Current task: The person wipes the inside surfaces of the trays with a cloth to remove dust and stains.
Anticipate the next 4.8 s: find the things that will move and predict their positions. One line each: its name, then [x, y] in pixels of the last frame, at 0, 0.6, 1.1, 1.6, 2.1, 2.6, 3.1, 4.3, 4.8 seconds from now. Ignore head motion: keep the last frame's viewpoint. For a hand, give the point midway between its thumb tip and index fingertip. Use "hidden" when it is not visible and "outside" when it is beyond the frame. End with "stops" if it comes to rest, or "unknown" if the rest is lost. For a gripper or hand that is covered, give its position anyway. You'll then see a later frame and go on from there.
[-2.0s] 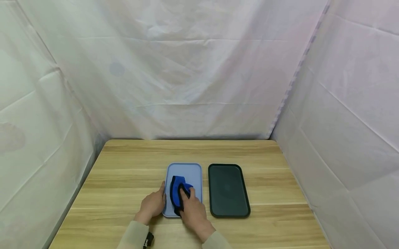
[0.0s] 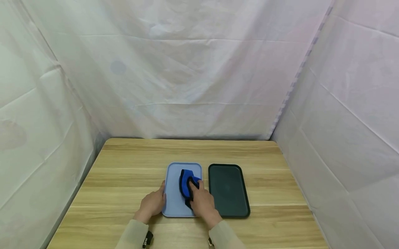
blue cloth with black trim: [189, 183] [189, 180] [185, 180] [177, 182] [174, 181] [175, 181] [175, 177] [181, 171] [187, 171]
right hand: [189, 193] [188, 188] [184, 189] [176, 190] [172, 190] [170, 189] [171, 185] [178, 178] [185, 177]

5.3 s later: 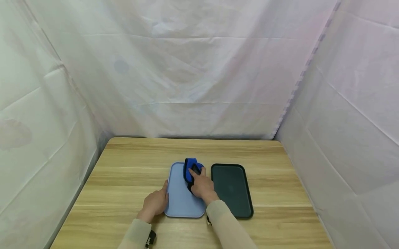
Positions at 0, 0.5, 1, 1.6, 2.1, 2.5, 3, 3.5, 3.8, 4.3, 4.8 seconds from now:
blue cloth with black trim: [193, 171] [193, 175] [192, 180] [190, 180] [185, 179] [182, 178] [179, 179] [178, 183] [178, 185] [178, 187] [178, 188]
right hand: [190, 177] [190, 182] [189, 187] [187, 188] [181, 187] [177, 187] [174, 187] [173, 191] [172, 193] [172, 196] [172, 198]

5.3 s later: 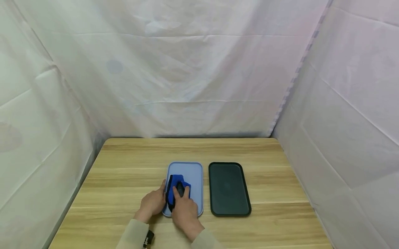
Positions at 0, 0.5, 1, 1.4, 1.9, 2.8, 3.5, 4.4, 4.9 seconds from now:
blue cloth with black trim: [178, 189] [182, 189] [186, 189] [188, 189] [189, 190] [190, 191] [185, 192] [187, 189] [189, 186]
right hand: [173, 199] [177, 200] [181, 201] [184, 200] [186, 200] [185, 202] [181, 203] [184, 199] [186, 196]

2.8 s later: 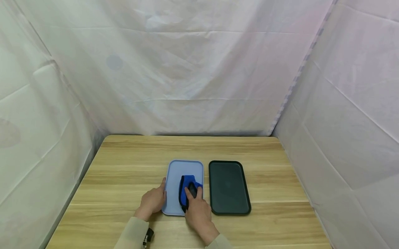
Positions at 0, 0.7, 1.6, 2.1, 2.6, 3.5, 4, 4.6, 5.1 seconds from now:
blue cloth with black trim: [190, 190] [185, 191] [187, 187] [189, 185] [194, 182] [212, 175] [219, 173] [227, 172] [229, 169]
left hand: [164, 187] [164, 187] [160, 186] [162, 184] [174, 187] [190, 188] [198, 190] [207, 192] [211, 196]
right hand: [185, 200] [181, 202] [183, 197] [186, 194] [192, 191] [209, 184] [218, 181] [225, 180] [227, 176]

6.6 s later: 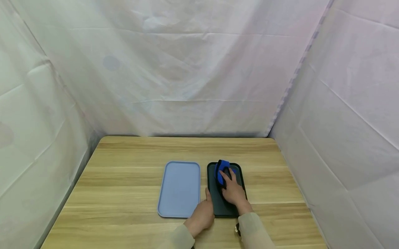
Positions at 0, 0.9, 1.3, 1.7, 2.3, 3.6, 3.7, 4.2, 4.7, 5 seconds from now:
blue cloth with black trim: [224, 174] [218, 172] [217, 173] [218, 175] [218, 179] [220, 185] [221, 186] [221, 189] [222, 191] [225, 192]
right hand: [221, 181] [215, 179] [215, 180] [215, 183] [214, 188] [214, 194] [215, 195] [217, 198] [221, 200] [225, 202]

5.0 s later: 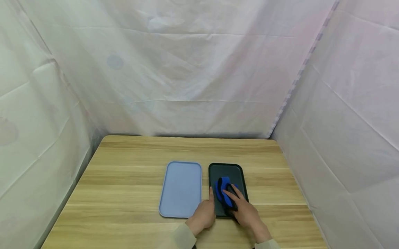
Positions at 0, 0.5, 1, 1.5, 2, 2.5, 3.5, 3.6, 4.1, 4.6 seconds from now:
blue cloth with black trim: [226, 193] [230, 195] [232, 195] [233, 191] [232, 186] [232, 179] [232, 172] [232, 173] [229, 172] [224, 172]
right hand: [226, 203] [234, 204] [236, 203] [235, 199] [233, 193] [231, 188] [228, 179] [228, 179] [225, 180] [220, 179]

